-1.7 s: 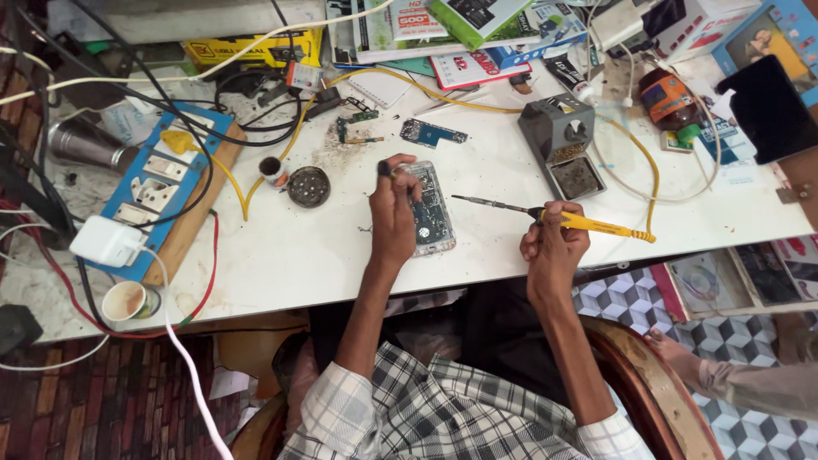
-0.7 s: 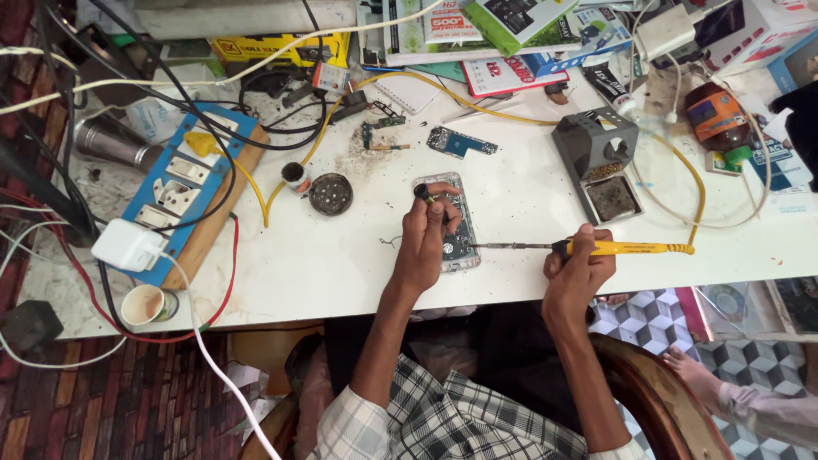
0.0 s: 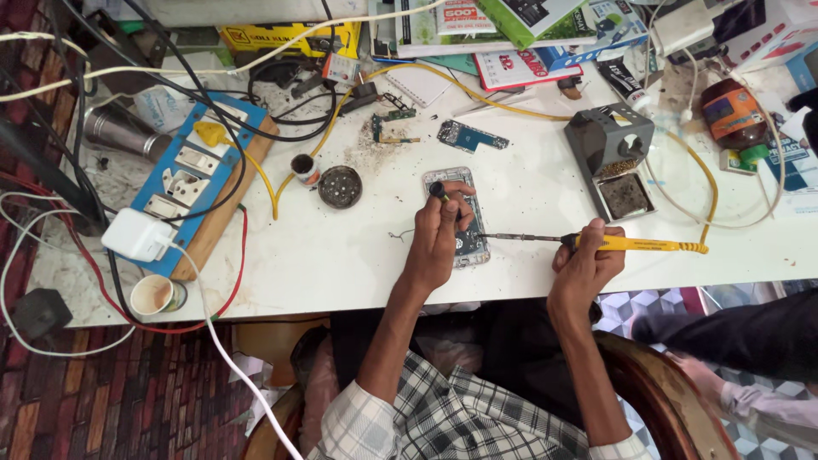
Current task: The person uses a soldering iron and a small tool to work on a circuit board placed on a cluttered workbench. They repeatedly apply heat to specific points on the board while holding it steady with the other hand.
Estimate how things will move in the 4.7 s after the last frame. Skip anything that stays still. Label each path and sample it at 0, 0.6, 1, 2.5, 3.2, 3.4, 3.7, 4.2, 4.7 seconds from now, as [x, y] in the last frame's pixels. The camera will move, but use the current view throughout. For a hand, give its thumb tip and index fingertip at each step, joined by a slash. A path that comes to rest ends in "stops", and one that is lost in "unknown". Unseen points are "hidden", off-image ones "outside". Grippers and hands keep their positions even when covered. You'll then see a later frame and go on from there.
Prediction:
yellow soldering iron: [608, 243] [603, 245] [604, 249] [599, 259] [594, 261] [593, 263] [594, 263] [601, 263] [600, 258]
right hand: [601, 218]/[590, 244] [597, 221]/[588, 245] [597, 225]/[590, 249] [592, 235]/[582, 258] [584, 239]/[583, 250] [583, 238]/[581, 251] [585, 243]/[584, 256] [598, 240]/[589, 255] [593, 234]/[584, 251]

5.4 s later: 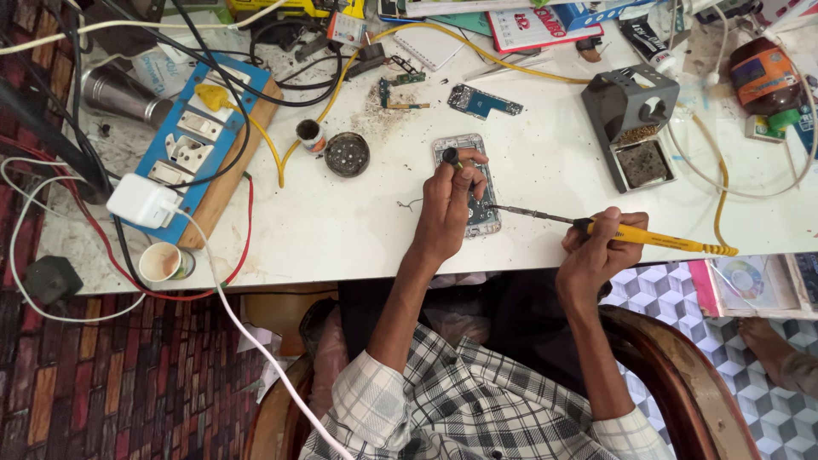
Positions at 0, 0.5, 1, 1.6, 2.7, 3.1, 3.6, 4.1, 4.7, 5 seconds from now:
yellow soldering iron: [620, 233] [619, 233] [616, 232] [617, 234] [634, 217] [643, 208] [633, 191] [619, 174] [628, 191] [619, 194]
small black and green screwdriver: [459, 166] [460, 166] [458, 167] [460, 165] [422, 168] [421, 172] [413, 159] [426, 154] [425, 146] [433, 158]
left hand: [465, 164]/[487, 163] [466, 164]/[486, 164] [467, 167]/[486, 165] [469, 165]/[486, 164] [429, 165]/[446, 151] [427, 166]/[449, 156] [418, 151]/[438, 139] [430, 147]/[450, 143] [429, 141]/[447, 131] [439, 152]/[461, 145]
right hand: [615, 208]/[605, 225] [614, 208]/[603, 228] [611, 208]/[601, 227] [610, 209]/[601, 225] [619, 202]/[615, 200] [636, 191]/[618, 192] [619, 172]/[606, 172] [610, 166]/[591, 162] [619, 174]/[600, 184] [602, 175]/[595, 192]

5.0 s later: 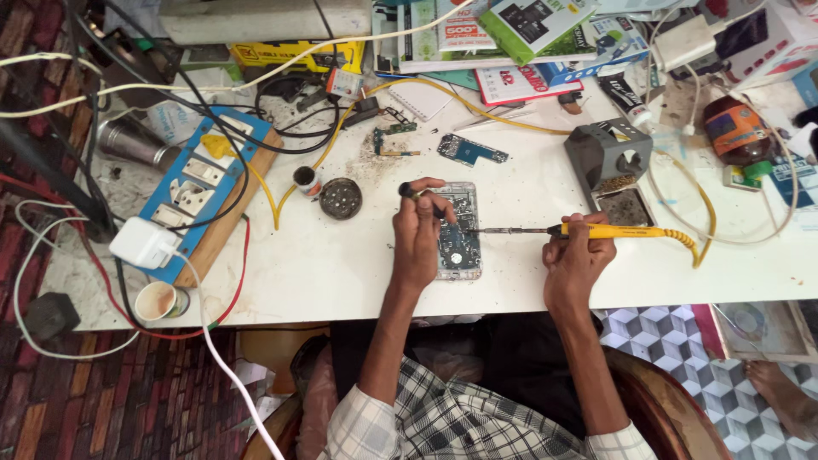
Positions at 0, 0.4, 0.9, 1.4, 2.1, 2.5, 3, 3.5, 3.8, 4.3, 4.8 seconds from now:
yellow soldering iron: [594, 231] [587, 233] [589, 232] [592, 236] [603, 236] [600, 236] [595, 238] [606, 241] stops
small black and green screwdriver: [419, 198] [402, 198] [392, 210] [389, 204] [382, 202] [380, 203] [389, 191] [424, 185] [422, 183] [426, 185] [407, 191]
left hand: [423, 194]/[445, 187] [401, 194]/[423, 181] [390, 203]/[411, 194] [386, 196]/[408, 191] [382, 194]/[404, 189] [376, 193]/[397, 187] [386, 185]/[410, 181] [431, 179]/[445, 176] [428, 176]/[444, 175] [428, 180]/[449, 177] [408, 185]/[430, 177]
right hand: [578, 213]/[572, 229] [573, 215]/[568, 231] [575, 221]/[570, 230] [574, 225]/[577, 240] [586, 221]/[579, 231] [587, 214]/[574, 231] [581, 217]/[572, 235] [600, 221]/[591, 231] [601, 224]/[588, 237] [595, 229]/[588, 241] [603, 222]/[590, 236]

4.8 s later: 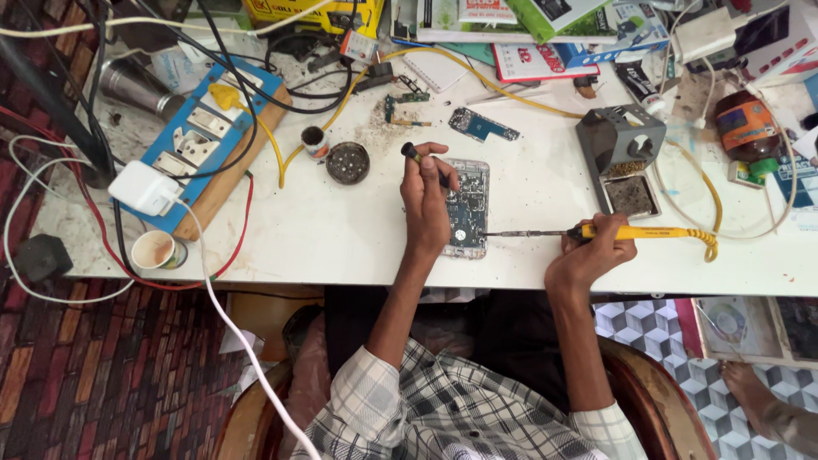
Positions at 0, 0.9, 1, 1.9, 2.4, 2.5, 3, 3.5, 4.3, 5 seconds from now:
yellow soldering iron: [615, 231] [617, 228] [617, 229] [613, 222] [620, 229] [621, 230] [617, 231] [614, 232] [626, 231] [614, 202]
small black and green screwdriver: [422, 162] [410, 170] [410, 169] [396, 179] [441, 162] [439, 163] [438, 167] [435, 163] [435, 166] [434, 181]
left hand: [425, 155]/[446, 151] [412, 163]/[430, 157] [413, 164]/[430, 158] [399, 175]/[418, 170] [448, 157]/[462, 157] [446, 158]/[461, 159] [446, 159]/[459, 163] [443, 160]/[457, 157] [443, 159]/[456, 158] [441, 176]/[456, 173]
right hand: [614, 210]/[599, 224] [620, 210]/[603, 215] [623, 209]/[608, 214] [613, 204]/[605, 212] [625, 211]/[608, 219] [623, 210]/[609, 220] [618, 209]/[601, 227] [616, 213]/[602, 227] [636, 219]/[609, 211] [614, 180]/[592, 185]

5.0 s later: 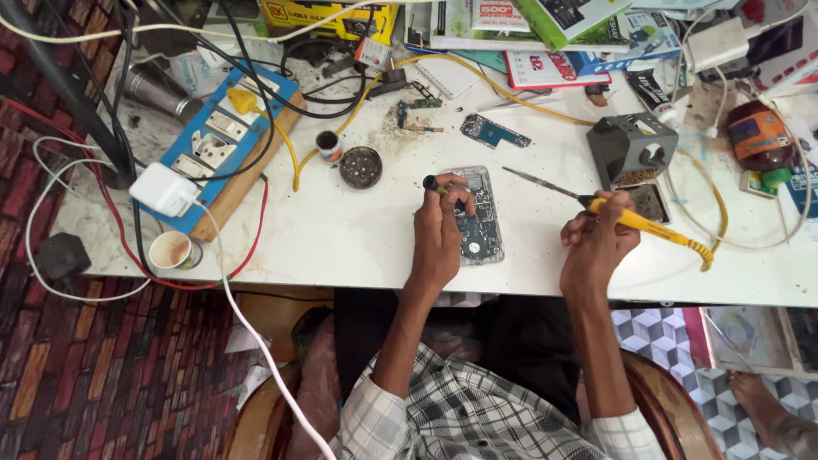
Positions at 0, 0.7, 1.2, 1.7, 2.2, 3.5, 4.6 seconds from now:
yellow soldering iron: [621, 215] [614, 227] [607, 226] [603, 228] [607, 229] [594, 223] [591, 219]
small black and green screwdriver: [442, 192] [442, 188] [445, 189] [445, 191] [441, 189] [425, 165] [450, 170]
left hand: [449, 187]/[464, 184] [450, 186]/[462, 184] [451, 187]/[466, 186] [452, 186]/[467, 185] [447, 187]/[464, 180] [431, 162]/[446, 155] [459, 173]/[471, 164]
right hand: [622, 194]/[599, 197] [615, 210]/[590, 211] [605, 208]/[585, 215] [598, 208]/[584, 219] [605, 210]/[587, 221] [584, 206]/[569, 214] [581, 203]/[566, 210]

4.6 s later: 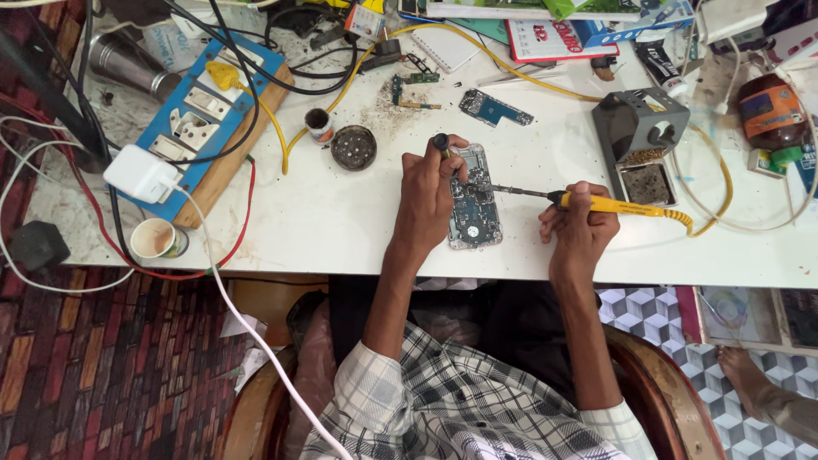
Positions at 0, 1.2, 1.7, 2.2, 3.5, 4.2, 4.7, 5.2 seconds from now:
yellow soldering iron: [594, 203] [588, 189] [583, 155] [579, 144] [587, 167] [625, 217] [620, 229] [613, 228]
right hand: [584, 187]/[568, 194] [570, 171]/[562, 179] [537, 148]/[537, 156] [536, 136]/[544, 155] [566, 149]/[563, 174] [625, 197]/[604, 207] [611, 206]/[608, 214] [600, 205]/[602, 222]

